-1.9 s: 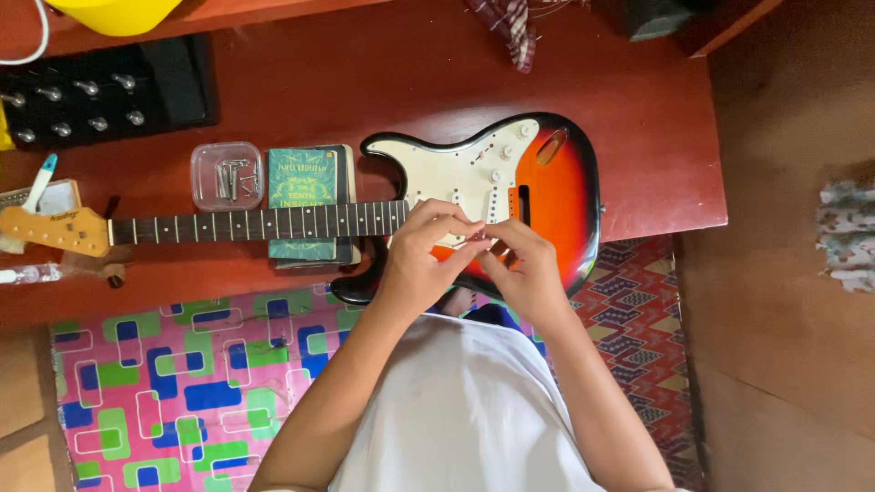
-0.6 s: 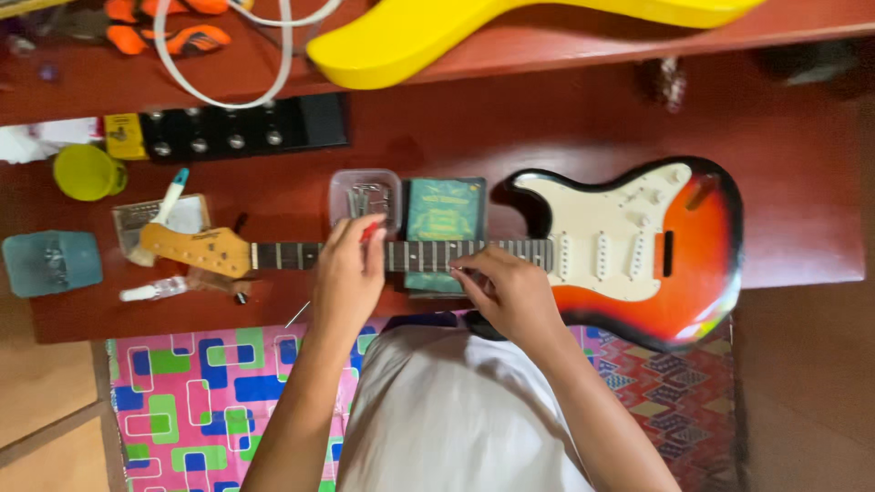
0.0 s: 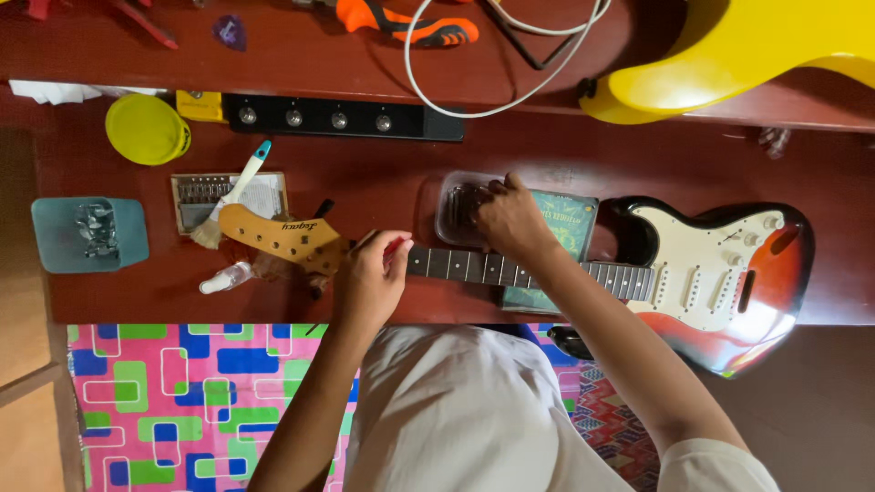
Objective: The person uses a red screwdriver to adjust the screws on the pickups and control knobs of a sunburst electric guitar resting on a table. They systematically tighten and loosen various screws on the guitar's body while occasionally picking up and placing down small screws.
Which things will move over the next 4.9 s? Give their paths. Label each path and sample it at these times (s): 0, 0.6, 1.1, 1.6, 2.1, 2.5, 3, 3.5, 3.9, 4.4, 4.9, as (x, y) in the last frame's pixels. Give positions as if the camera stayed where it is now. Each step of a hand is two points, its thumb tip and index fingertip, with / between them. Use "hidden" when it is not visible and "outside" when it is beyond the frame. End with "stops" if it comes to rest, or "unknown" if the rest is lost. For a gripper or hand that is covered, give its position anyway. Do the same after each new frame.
red-handled screwdriver: (372, 272) (499, 255) (753, 323) (678, 322) (701, 318) (698, 319) (739, 317) outside (873, 244) (869, 242) (865, 242)
small silver screw: hidden (524, 242) (756, 316) (796, 251) (755, 225) (736, 219) (814, 225) hidden hidden hidden hidden
left hand: (411, 244)/(408, 238) (525, 254)/(530, 238) (784, 321)/(792, 319) (686, 300)/(699, 293) (713, 301)/(725, 297) (712, 302)/(721, 298) (757, 310)/(763, 290) (823, 285)/(827, 258) (724, 242)/(755, 230) stops
right hand: (483, 227)/(489, 226) (515, 259)/(524, 247) (755, 323)/(758, 318) (808, 257)/(823, 254) (770, 236)/(780, 228) (750, 232)/(755, 226) (845, 233)/(835, 226) outside outside/(874, 240) outside/(871, 238) (870, 245)/(866, 238)

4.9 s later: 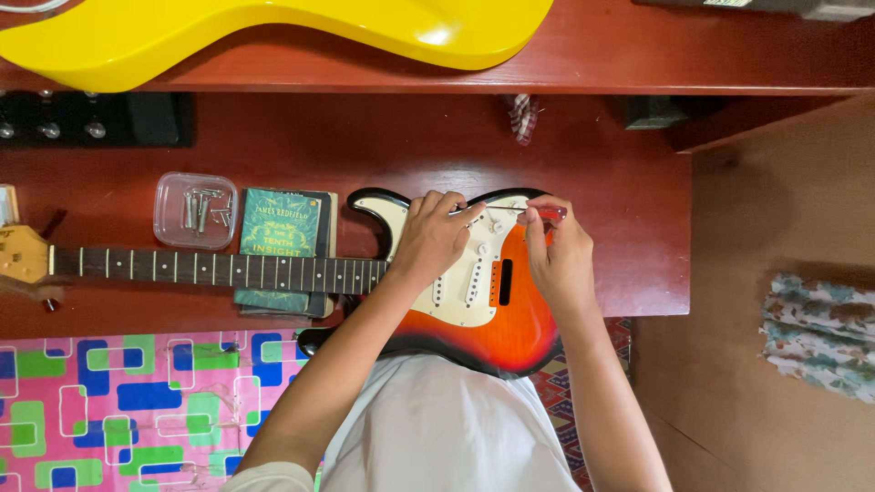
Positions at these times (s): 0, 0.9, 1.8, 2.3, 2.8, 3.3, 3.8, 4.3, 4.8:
red-handled screwdriver: (529, 210) (521, 214) (526, 216) (534, 205) (522, 198) (488, 201) (10, 228) (34, 257) (63, 224)
small silver screw: hidden hidden hidden hidden (512, 202) (491, 202) (471, 202) stops
left hand: (460, 227)/(483, 210) (459, 225)/(479, 211) (529, 221)/(538, 211) (533, 212)/(535, 199) (539, 214)/(550, 176) (509, 209)/(516, 177) (46, 213)/(53, 210) (58, 255)/(64, 249) (84, 218)/(98, 209)
right hand: (532, 213)/(531, 207) (514, 218)/(521, 212) (519, 219)/(524, 223) (511, 208)/(524, 197) (511, 209)/(517, 200) (501, 212)/(506, 195) (204, 232)/(198, 230) (221, 223)/(238, 217) (146, 217)/(167, 208)

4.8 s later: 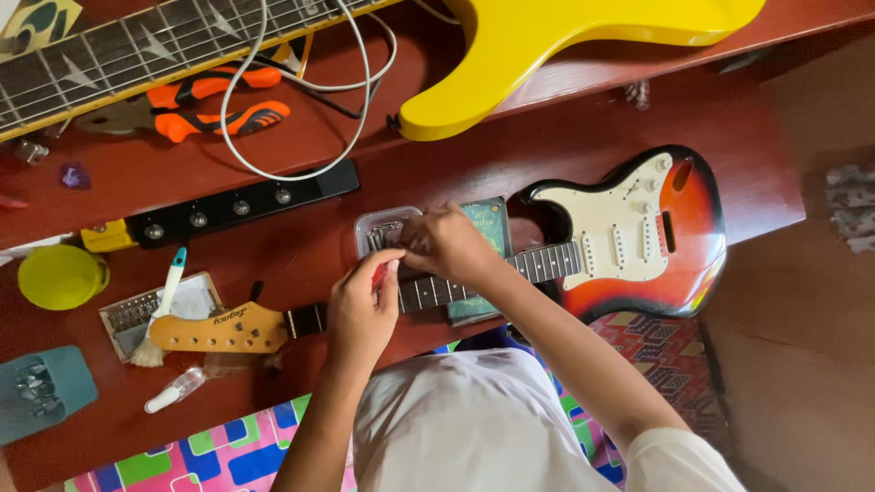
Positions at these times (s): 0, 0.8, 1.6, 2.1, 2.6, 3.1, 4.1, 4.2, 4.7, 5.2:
red-handled screwdriver: (379, 276) (637, 239) (602, 244) (649, 224) (718, 171) (683, 174) (679, 180) (677, 181) (679, 178) (712, 171)
small silver screw: (406, 250) (663, 220) (618, 191) (649, 187) (625, 188) (616, 190) (616, 192) (617, 192) hidden hidden
left hand: (393, 266)/(404, 254) (666, 225)/(672, 216) (614, 227)/(618, 218) (669, 206)/(665, 188) (623, 200)/(628, 184) (615, 198)/(619, 195) (615, 197)/(618, 195) (616, 197)/(618, 195) (672, 183)/(677, 161) (728, 175)/(738, 164)
right hand: (396, 258)/(406, 245) (661, 230)/(654, 221) (623, 194)/(623, 192) (670, 191)/(649, 184) (720, 168)/(704, 173) (683, 173)/(670, 177) (675, 180)/(667, 184) (671, 184)/(666, 187) (673, 181)/(671, 188) (704, 183)/(697, 188)

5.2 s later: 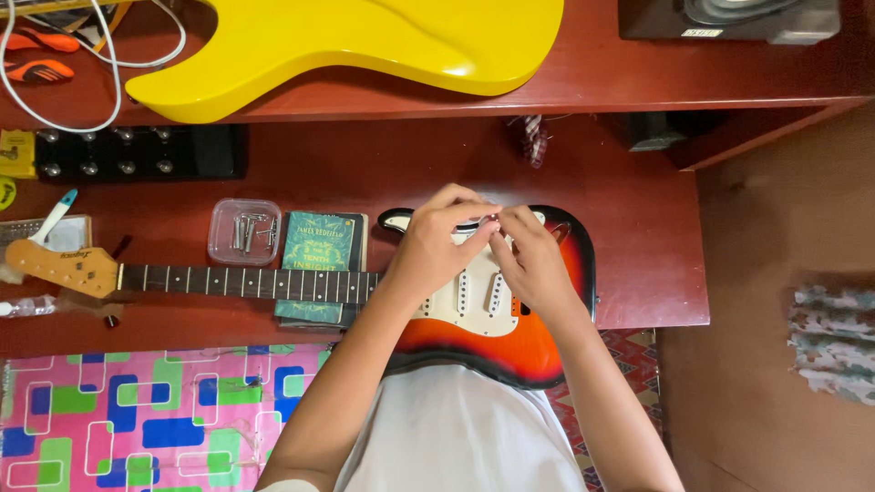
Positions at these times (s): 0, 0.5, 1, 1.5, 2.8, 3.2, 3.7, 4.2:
red-handled screwdriver: (489, 219) (490, 219) (490, 229) (500, 222) (491, 212) (498, 222) (474, 239) (141, 311)
left hand: (493, 224)/(499, 213) (497, 224)/(502, 210) (504, 241)/(506, 218) (508, 229)/(508, 211) (506, 222)/(502, 202) (511, 232)/(513, 217) (471, 244)/(484, 227) (140, 323)/(137, 306)
right hand: (492, 231)/(487, 235) (489, 230)/(491, 224) (489, 232)/(497, 226) (495, 225)/(503, 218) (496, 222)/(505, 223) (506, 226)/(512, 228) (462, 241)/(475, 245) (259, 284)/(256, 278)

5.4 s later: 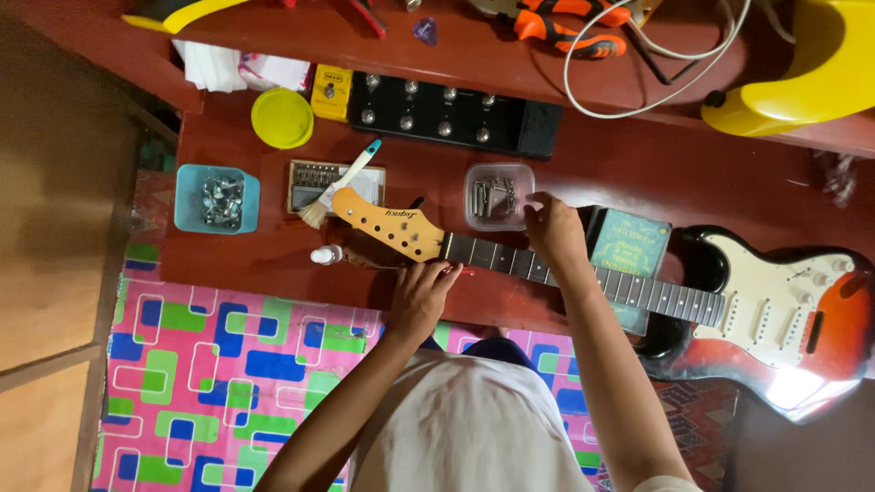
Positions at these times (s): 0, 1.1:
red-handled screwdriver: (451, 269) (420, 270)
clear plastic tub of screws: (498, 197) (277, 283)
left hand: (443, 278)/(460, 267) (174, 226)/(183, 219)
right hand: (526, 211)/(525, 202) (291, 307)/(297, 307)

